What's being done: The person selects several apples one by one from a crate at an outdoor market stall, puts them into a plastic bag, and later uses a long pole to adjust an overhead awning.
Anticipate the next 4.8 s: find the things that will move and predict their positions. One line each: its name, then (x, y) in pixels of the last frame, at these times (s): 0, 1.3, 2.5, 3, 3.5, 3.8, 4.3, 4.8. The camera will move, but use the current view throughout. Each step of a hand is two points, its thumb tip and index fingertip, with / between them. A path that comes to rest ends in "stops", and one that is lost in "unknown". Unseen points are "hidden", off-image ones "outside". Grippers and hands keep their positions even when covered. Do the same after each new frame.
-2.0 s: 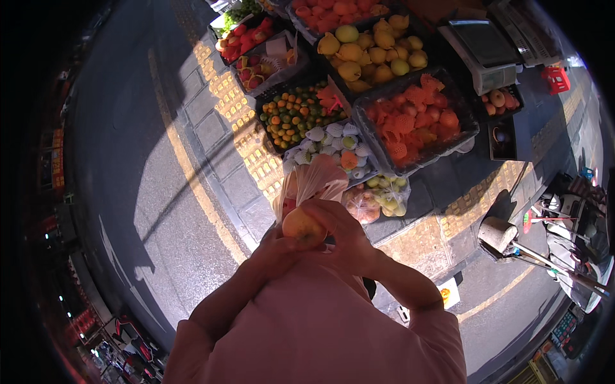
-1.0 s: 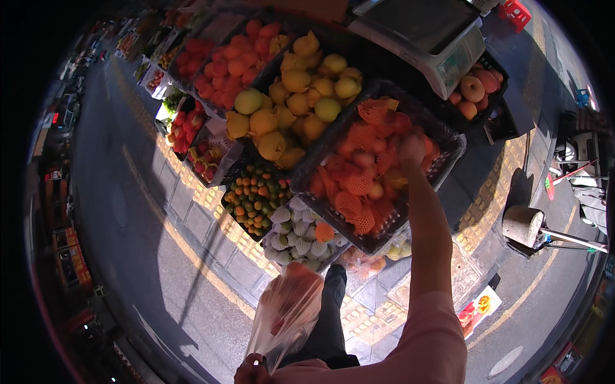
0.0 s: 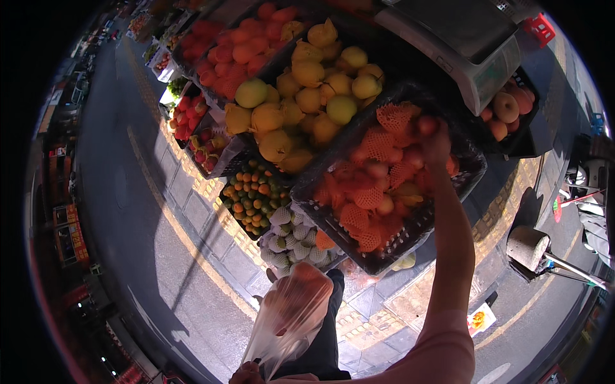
clear plastic bag of apples: (294, 305) (269, 357) (280, 361) (281, 362) (283, 369) (282, 370) (284, 360) (282, 348)
deep red apple: (426, 126) outside (370, 368) (391, 381) outside (382, 373) (376, 271) (389, 201)
left hand: (247, 370)/(258, 364) (237, 383)/(244, 383) outside outside outside outside outside outside
right hand: (417, 133)/(434, 120) (445, 364)/(365, 382) (394, 383)/(370, 338) outside/(424, 350) (429, 377)/(360, 380) (426, 353)/(355, 379) (390, 263)/(383, 249) (378, 201)/(403, 194)

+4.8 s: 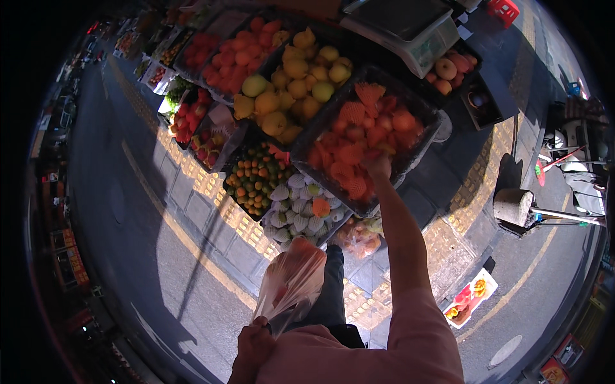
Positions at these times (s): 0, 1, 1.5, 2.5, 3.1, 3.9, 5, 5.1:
clear plastic bag of apples: (292, 280) (285, 251) (287, 244) (288, 255) (293, 259) (298, 246) (286, 260) (285, 262)
large red and yellow apple: hidden hidden hidden hidden hidden (412, 136) (400, 122) (399, 126)
left hand: (255, 327)/(260, 325) (244, 311)/(249, 305) (248, 306)/(253, 302) (248, 313)/(251, 314) (253, 315)/(255, 313) (254, 306)/(258, 303) (245, 313)/(247, 309) (243, 316)/(245, 312)
right hand: (363, 158)/(383, 153) (337, 153)/(339, 146) (356, 106)/(361, 104) (372, 112)/(371, 104) (399, 115)/(411, 114) (406, 123)/(411, 126) (388, 129)/(422, 110) (380, 135)/(421, 113)

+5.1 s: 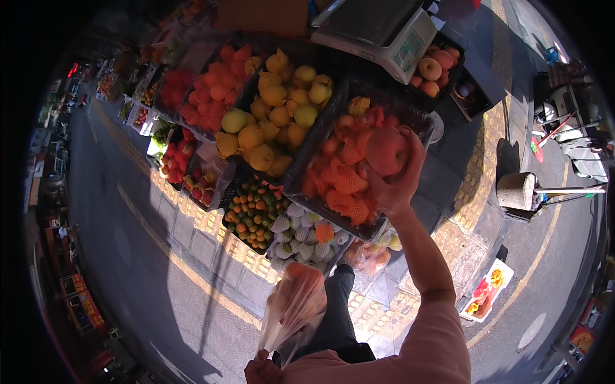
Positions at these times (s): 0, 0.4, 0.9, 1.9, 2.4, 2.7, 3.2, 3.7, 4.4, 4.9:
clear plastic bag of apples: (295, 302) (273, 326) (202, 354) (221, 347) (250, 370) (244, 359) (172, 318) (118, 266) (139, 224) (189, 308)
large red and yellow apple: (387, 151) (305, 270) (153, 364) (293, 233) hidden hidden hidden hidden hidden hidden
left hand: (262, 361)/(264, 357) (245, 373)/(247, 369) (204, 374)/(207, 365) (211, 366)/(211, 368) (240, 381)/outside (239, 368)/(240, 371) (175, 334)/(175, 334) (112, 280)/(111, 277) (124, 221)/(122, 220) (162, 289)/(161, 286)
right hand: (369, 163)/(409, 131) (342, 241)/(263, 241) (154, 375)/(139, 348) (295, 223)/(287, 225) (365, 183)/(362, 182) (317, 182)/(321, 172) (269, 222)/(275, 224) (216, 210)/(225, 210) (225, 305)/(227, 304) (261, 369)/(260, 366)

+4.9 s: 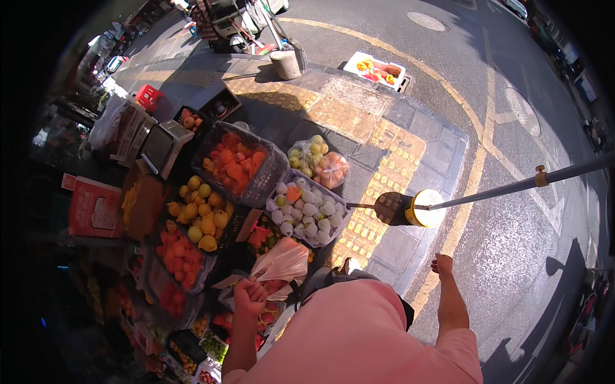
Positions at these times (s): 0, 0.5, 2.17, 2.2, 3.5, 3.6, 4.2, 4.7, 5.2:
clear plastic bag of apples: (281, 265) (360, 135) (509, 139) (508, 140) (500, 162) (498, 164) (501, 162) (502, 167) (501, 173)
grey umbrella pole with bucket base: (524, 184) (524, 184) (535, 206) (537, 209) (543, 247) (542, 250) (518, 299) (522, 304) (508, 301)
left hand: (253, 282)/(251, 282) (349, 137)/(355, 134) (521, 130)/(522, 128) (520, 131)/(521, 130) (519, 154)/(521, 150) (517, 157)/(519, 153) (517, 152)/(518, 148) (516, 157)/(518, 153) (516, 156)/(518, 153)
right hand: (437, 254)/(436, 257) (478, 220)/(475, 224) (556, 206)/(548, 203) (557, 208)/(549, 204) (555, 241)/(551, 243) (555, 243)/(550, 244) (535, 305)/(526, 307) (536, 307)/(528, 305) (528, 316)/(519, 313)

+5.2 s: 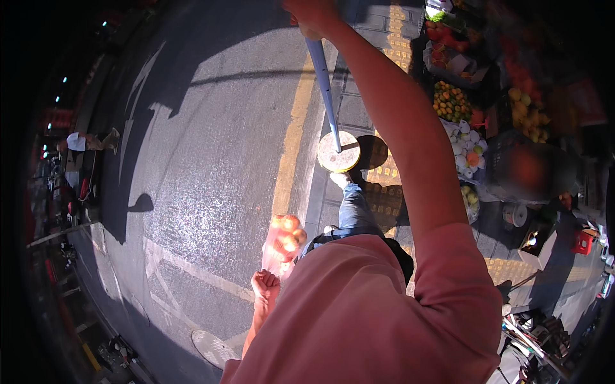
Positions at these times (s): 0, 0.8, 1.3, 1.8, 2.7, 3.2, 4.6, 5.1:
clear plastic bag of apples: (284, 242) (279, 237) (291, 193) (283, 197) (290, 171) (286, 173) (302, 178) (358, 120)
grey umbrella pole with bucket base: (311, 29) (297, 5) (303, 1) (312, 3) outside outside outside outside
left hand: (264, 274)/(261, 280) (258, 255)/(256, 263) (258, 221)/(254, 229) (257, 218)/(253, 226) (253, 203)/(249, 211) (248, 192)/(242, 198) (295, 196)/(293, 203) (355, 116)/(353, 121)
right hand: (285, 7)/(294, 15) outside/(286, 4) outside (298, 1)/(292, 2) outside outside outside outside

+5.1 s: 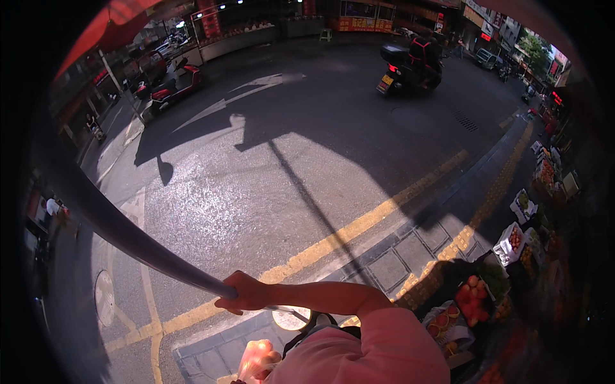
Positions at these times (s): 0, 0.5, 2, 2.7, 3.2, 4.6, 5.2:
clear plastic bag of apples: (258, 361) hidden (405, 320) (365, 312) (377, 316) (392, 298) (398, 289)
grey umbrella pole with bucket base: (235, 294) (219, 315) (177, 346) (179, 332) (183, 329) (193, 325) (193, 325)
left hand: (259, 358)/(258, 357) (324, 339)/(322, 343) (425, 315)/(432, 311) (393, 310)/(395, 310) (388, 318)/(390, 318) (405, 284)/(403, 287) (403, 272)/(402, 277)
right hand: (221, 304)/(237, 307) (219, 316)/(227, 312) (177, 365)/(187, 362) (169, 343)/(176, 340) (175, 340)/(178, 336) (213, 325)/(193, 315) (291, 360)/(289, 360)

